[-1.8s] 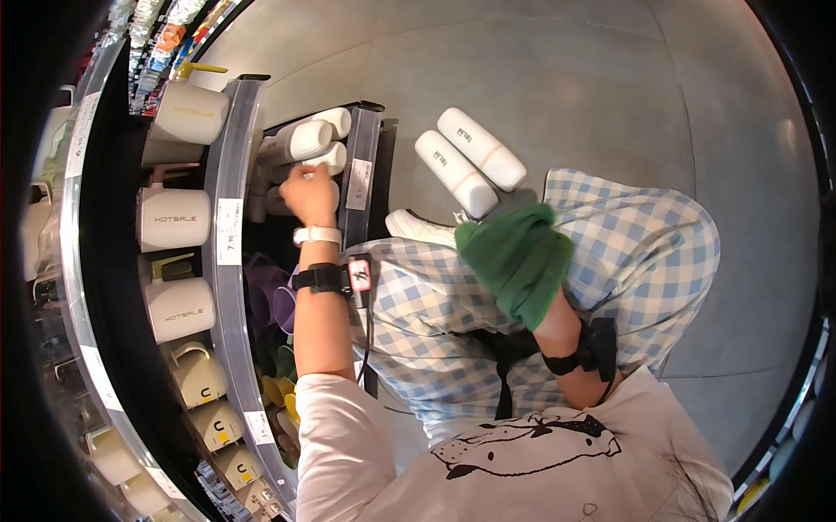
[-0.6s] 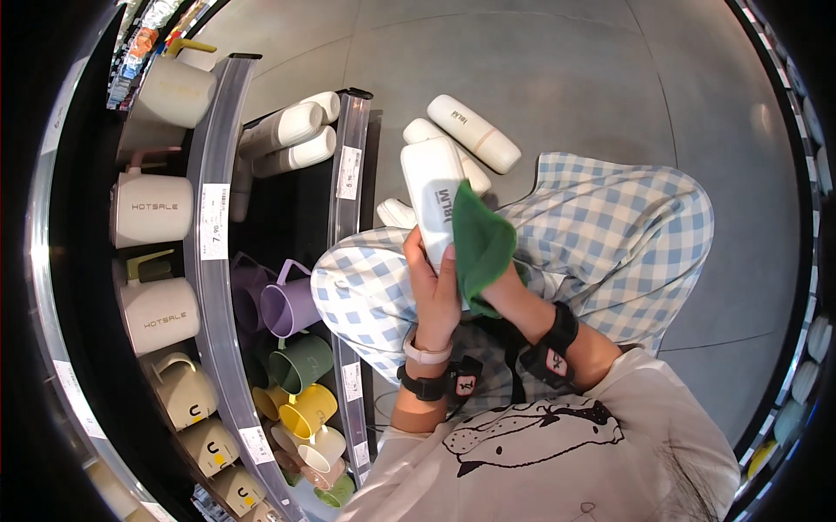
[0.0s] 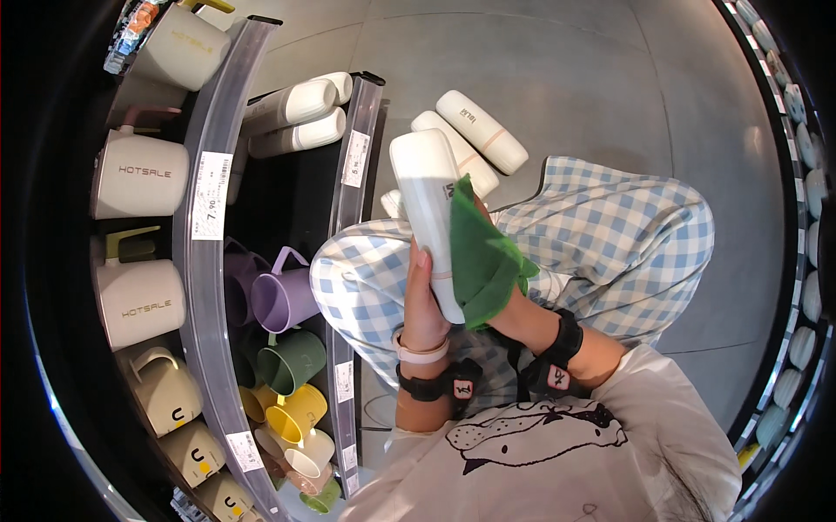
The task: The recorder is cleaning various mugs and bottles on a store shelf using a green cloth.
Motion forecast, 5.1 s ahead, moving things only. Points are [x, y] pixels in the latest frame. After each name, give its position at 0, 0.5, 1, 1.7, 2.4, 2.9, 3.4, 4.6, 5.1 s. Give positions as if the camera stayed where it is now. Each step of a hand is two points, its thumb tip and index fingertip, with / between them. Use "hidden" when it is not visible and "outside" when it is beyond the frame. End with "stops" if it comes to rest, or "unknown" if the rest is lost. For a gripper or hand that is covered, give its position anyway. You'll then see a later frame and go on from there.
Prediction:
green cloth: [486, 258] [473, 179] [492, 215] [517, 227] [474, 223] [496, 289] [454, 282] [476, 273] [482, 268]
white toothbrush case with pink band: [432, 219] [482, 244] [486, 234] [451, 224] [462, 237] [427, 223] [414, 205] [439, 201] [438, 201]
left hand: [421, 251]/[435, 221] [495, 260]/[470, 212] [505, 281]/[466, 222] [426, 247]/[461, 224] [444, 251]/[451, 220] [402, 253]/[445, 230] [413, 255]/[436, 230] [452, 241]/[449, 222] [454, 241]/[449, 221]
right hand: [440, 251]/[453, 205] [460, 173]/[485, 130] [509, 182]/[491, 176] [535, 206]/[503, 205] [489, 224]/[472, 182] [529, 297]/[482, 273] [457, 289]/[435, 249] [482, 265]/[463, 232] unknown

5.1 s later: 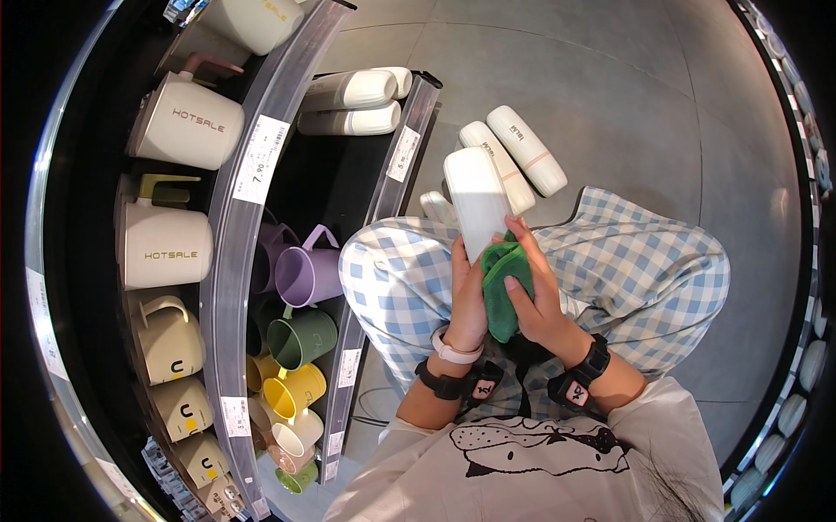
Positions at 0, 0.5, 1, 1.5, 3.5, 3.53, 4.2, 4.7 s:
green cloth: [509, 281] [516, 277] [539, 275] [708, 153] [572, 191] [575, 190] [547, 224] [641, 171]
white toothbrush case with pink band: [478, 209] [429, 238] [482, 206] [507, 174] [471, 156] [468, 155] [397, 139] [470, 161]
left hand: [486, 250]/[484, 230] [450, 272]/[465, 223] [535, 256]/[500, 220] [535, 177]/[520, 181] [541, 216]/[508, 172] [538, 215]/[505, 171] [468, 154]/[444, 153] [497, 171]/[474, 176]

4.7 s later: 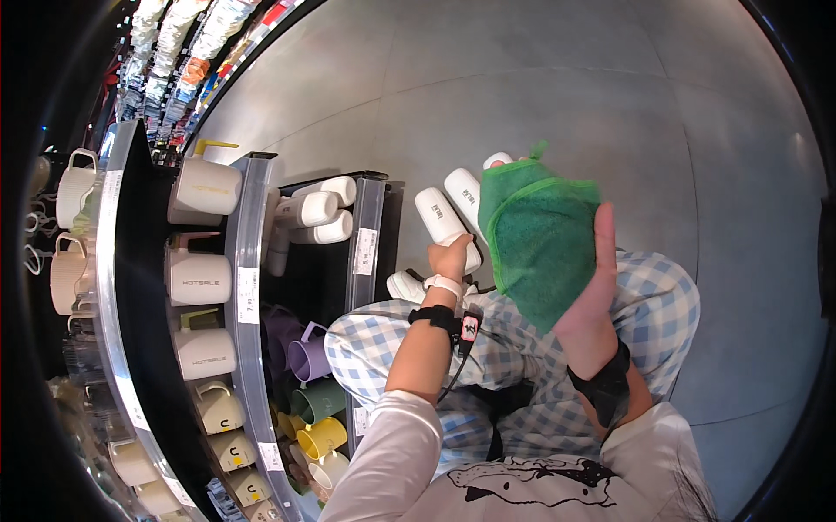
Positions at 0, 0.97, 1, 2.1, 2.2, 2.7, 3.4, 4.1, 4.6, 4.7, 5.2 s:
green cloth: [538, 239] [466, 266] [458, 262] hidden hidden hidden [466, 320] [491, 317] [467, 280] [476, 284] [525, 261]
white toothbrush case with pink band: [445, 227] [432, 239] stops
white toothbrush case with blue band: [307, 210] [307, 210] [307, 210] [321, 200] [319, 203] [384, 261] [384, 318] [395, 312] [480, 325] stops
left hand: [464, 235]/[450, 242] [415, 278]/[414, 285] [407, 278]/[406, 287] [321, 185]/[326, 198] [313, 185]/[319, 194] [434, 292]/[407, 284] [380, 317]/[388, 292] [405, 309]/[406, 284] [498, 324]/[490, 288] [507, 334]/[498, 296] [493, 353]/[505, 309]
right hand: [608, 202]/[531, 177] [475, 281]/[463, 264] [469, 289]/[458, 271] unknown

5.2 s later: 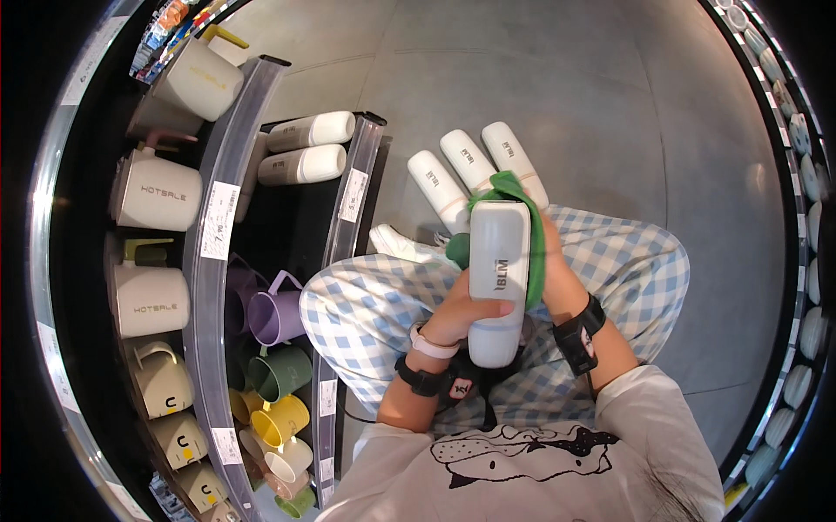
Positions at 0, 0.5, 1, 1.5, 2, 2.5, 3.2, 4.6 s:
green cloth: [525, 222] [475, 245] [469, 242] [472, 245] [471, 252] [469, 236] [464, 229] [587, 203]
white toothbrush case with blue band: [498, 281] [470, 270] [470, 272] [467, 271] [448, 274] [467, 275] [493, 248] [457, 181]
left hand: [508, 305]/[511, 264] [493, 284]/[486, 253] [491, 279]/[480, 252] [495, 280]/[476, 249] [449, 290]/[457, 259] [490, 284]/[472, 254] [498, 302]/[483, 264] outside/[563, 506]
right hand: [523, 192]/[502, 199] [469, 243]/[465, 208] [462, 240]/[459, 218] [465, 232]/[453, 214] [473, 264]/[450, 217] [460, 232]/[453, 216] [507, 208]/[486, 205] [583, 235]/[585, 222]

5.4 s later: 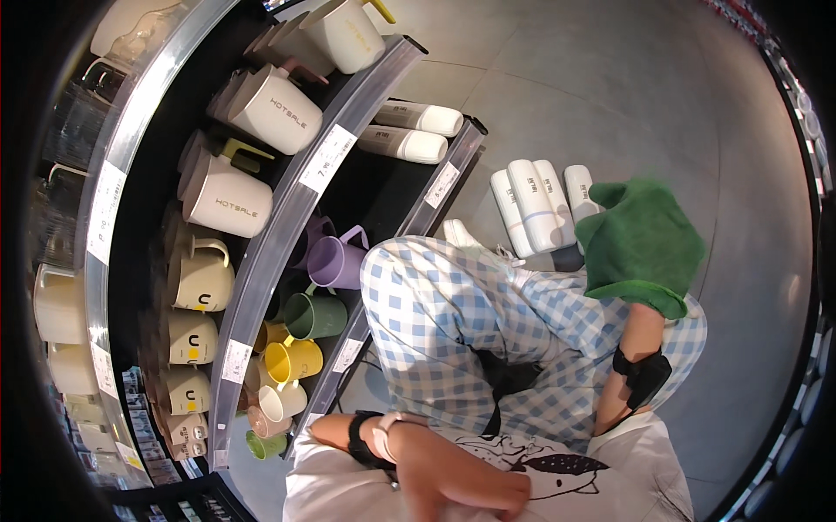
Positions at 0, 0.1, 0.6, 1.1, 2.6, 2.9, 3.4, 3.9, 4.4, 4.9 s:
green cloth: [640, 245] [642, 246] [642, 239] [612, 251] [556, 300] stops
white toothbrush case with blue band: [402, 144] [402, 144] [402, 144] [415, 140] [528, 266] [533, 268] [529, 265] [529, 265] [529, 265] [526, 273]
left hand: outside [400, 517]/[456, 508] [405, 138]/[409, 124] [406, 151]/[404, 125] [513, 216]/[517, 197] [521, 222]/[520, 199] [512, 221]/[510, 197] unknown
right hand: [639, 304]/[645, 296] [640, 299]/[645, 290] [642, 295]/[640, 300] [617, 280]/[615, 279] [534, 273]/[525, 266] [545, 262]/[535, 261] [546, 269]/[533, 256] [543, 272]/[530, 259] [542, 271]/[528, 263] [542, 280]/[533, 263]

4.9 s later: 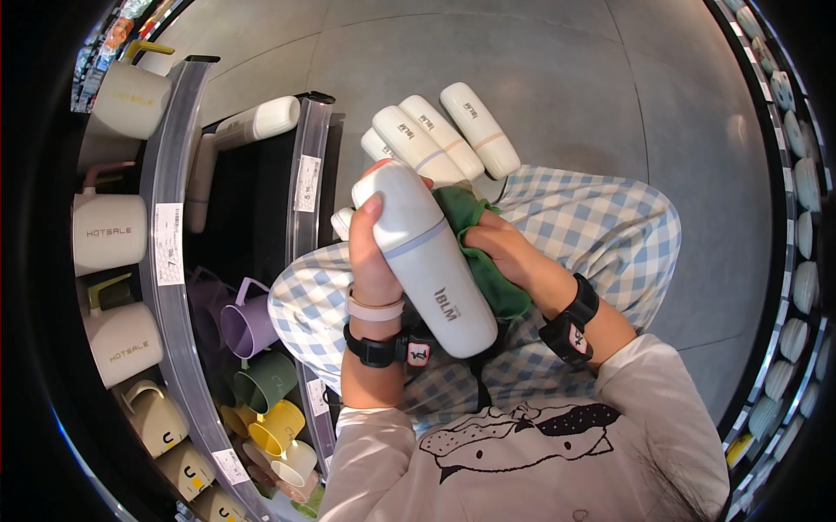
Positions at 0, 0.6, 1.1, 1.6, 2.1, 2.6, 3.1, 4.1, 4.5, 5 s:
green cloth: [481, 248] [470, 237] [473, 239] [473, 239] [466, 222] [458, 224] [461, 223] [457, 219] stops
right hand: [459, 240]/[440, 224] [453, 250]/[429, 247] [458, 254]/[440, 256] [457, 247]/[438, 246] [445, 249]/[430, 239] [447, 244]/[441, 251] [445, 247]/[442, 253] [444, 243]/[436, 241] stops

